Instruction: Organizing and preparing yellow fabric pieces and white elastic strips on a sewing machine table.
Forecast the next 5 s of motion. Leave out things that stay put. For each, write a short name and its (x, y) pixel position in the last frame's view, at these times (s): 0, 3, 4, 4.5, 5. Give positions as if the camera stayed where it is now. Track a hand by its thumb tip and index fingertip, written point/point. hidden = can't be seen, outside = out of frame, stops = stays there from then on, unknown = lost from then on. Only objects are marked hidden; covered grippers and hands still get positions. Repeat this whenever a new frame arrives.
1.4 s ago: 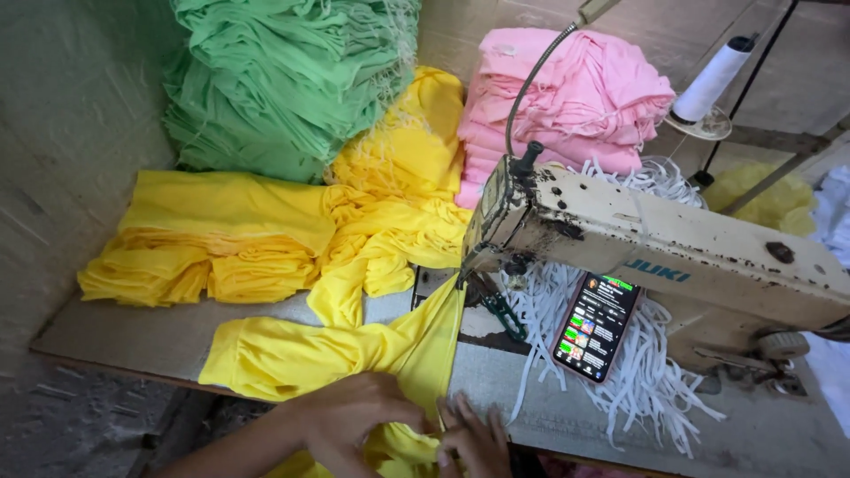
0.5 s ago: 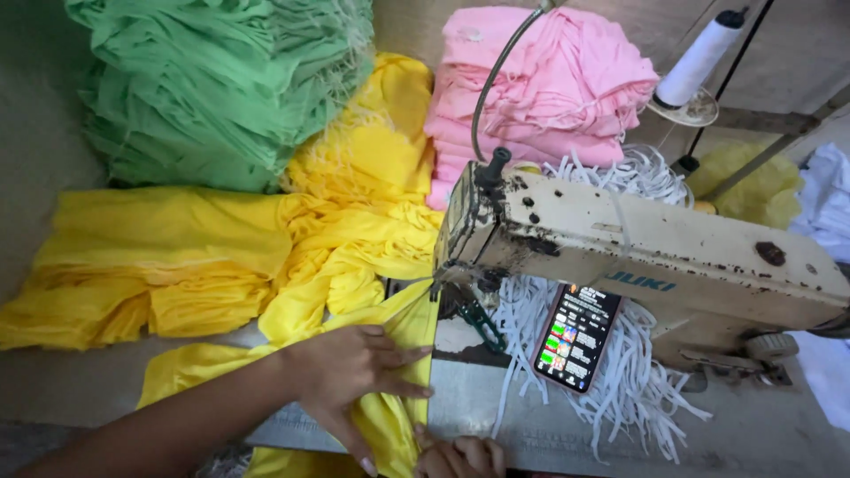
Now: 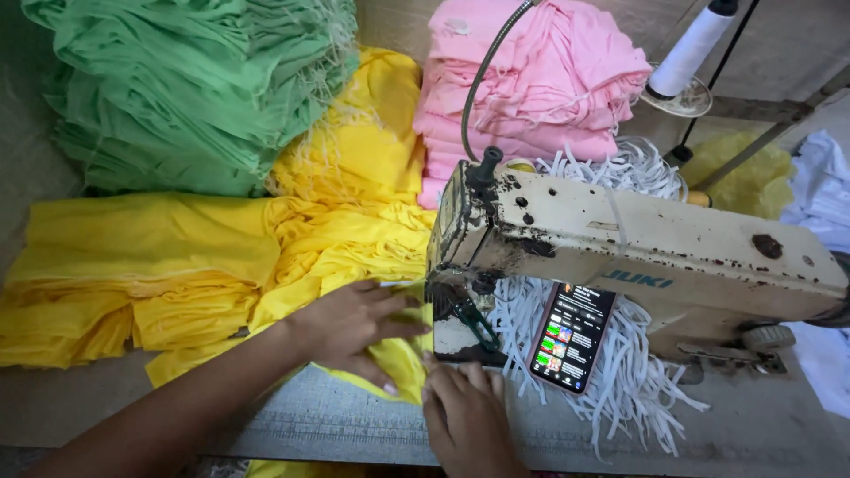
yellow fabric piece: (352, 339) (361, 358) (333, 358) (366, 342) (367, 307)
left hand: (393, 394)/(428, 331) outside/(426, 474) (431, 474)/(438, 416) (402, 443)/(438, 397) (415, 380)/(436, 331)
right hand: (424, 394)/(428, 385) (442, 431)/(437, 394) (428, 446)/(436, 453) (417, 438)/(435, 420) (434, 400)/(433, 372)

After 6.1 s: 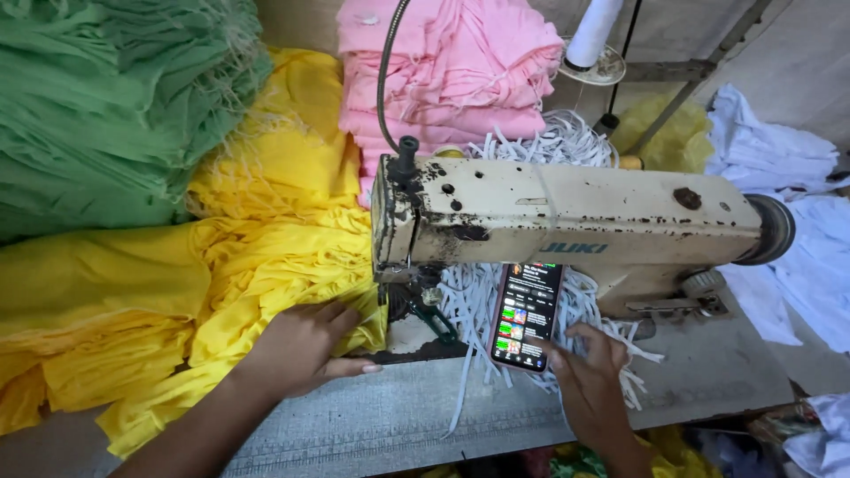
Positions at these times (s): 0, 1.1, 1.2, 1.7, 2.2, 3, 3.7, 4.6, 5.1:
yellow fabric piece: (286, 325) (285, 318) (285, 318) (284, 319) (284, 320) (286, 318) (284, 319) (292, 330) (289, 368)
white elastic strip: hidden (366, 313) (367, 314) (367, 316) (368, 316) (367, 314) (368, 317) (387, 340) (402, 358)
left hand: (375, 370)/(355, 315) (368, 354)/(351, 318) (365, 351)/(355, 316) (362, 351)/(354, 314) (364, 353)/(355, 317) (363, 353)/(354, 316) (365, 358)/(355, 317) (355, 411)/(398, 367) (373, 468)/(407, 392)
right hand: (561, 354)/(538, 335) (559, 350)/(550, 319) (562, 356)/(562, 321) (552, 369)/(546, 345) (556, 361)/(547, 334) (552, 354)/(545, 323) (551, 362)/(540, 338) (469, 401)/(471, 361) (383, 410)/(399, 375)

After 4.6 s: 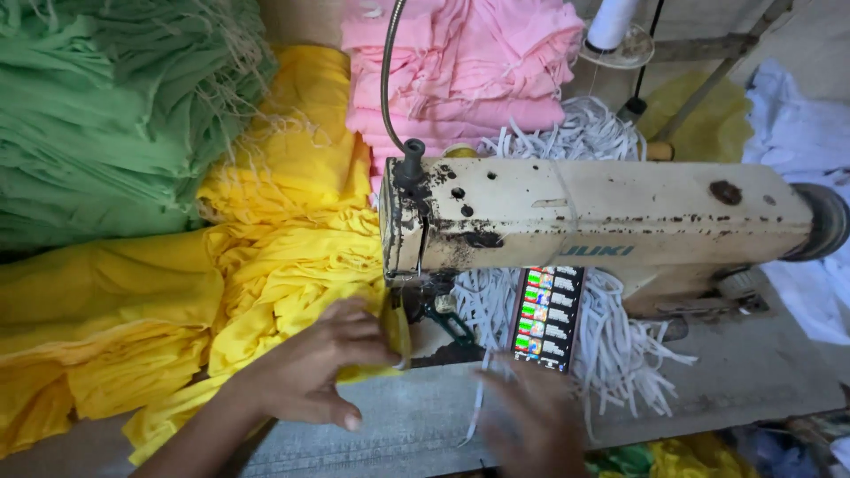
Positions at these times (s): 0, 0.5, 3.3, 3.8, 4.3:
yellow fabric piece: (292, 339) (291, 376) (315, 397) (315, 388) (315, 375)
white elastic strip: (392, 345) (406, 365) hidden hidden hidden
left hand: (353, 426)/(403, 373) outside/(411, 401) (344, 472)/(389, 436) outside/(404, 464) outside/(405, 425)
right hand: (478, 408)/(481, 366) (389, 417)/(404, 381) unknown

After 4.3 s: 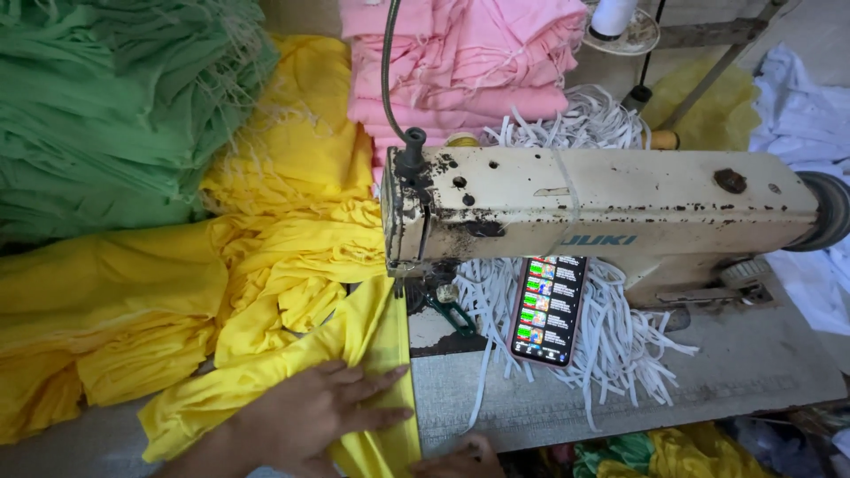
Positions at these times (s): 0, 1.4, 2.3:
yellow fabric piece: (325, 365) (321, 348) (302, 314)
left hand: outside/(415, 413) (395, 449)/(419, 362) (393, 373)/(392, 300)
right hand: outside (409, 433)/(409, 423) (399, 343)/(394, 324)

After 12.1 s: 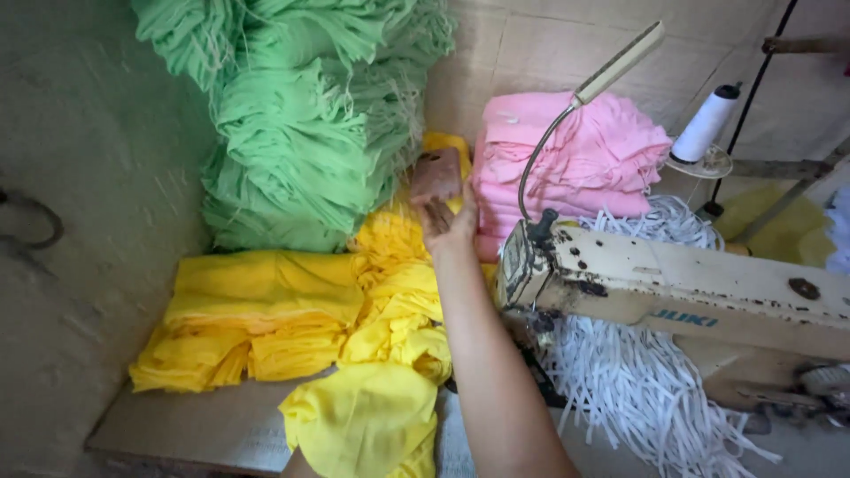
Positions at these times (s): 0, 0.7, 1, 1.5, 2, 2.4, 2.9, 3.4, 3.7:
yellow fabric piece: hidden (429, 454) outside outside outside (487, 458) (477, 430) stops
right hand: (474, 176)/(443, 196) (468, 410)/(457, 406) outside/(525, 464) (625, 467)/outside outside (523, 383)/(517, 373) (518, 365)/(498, 349) (560, 441)/(555, 437) (634, 466)/(623, 446)

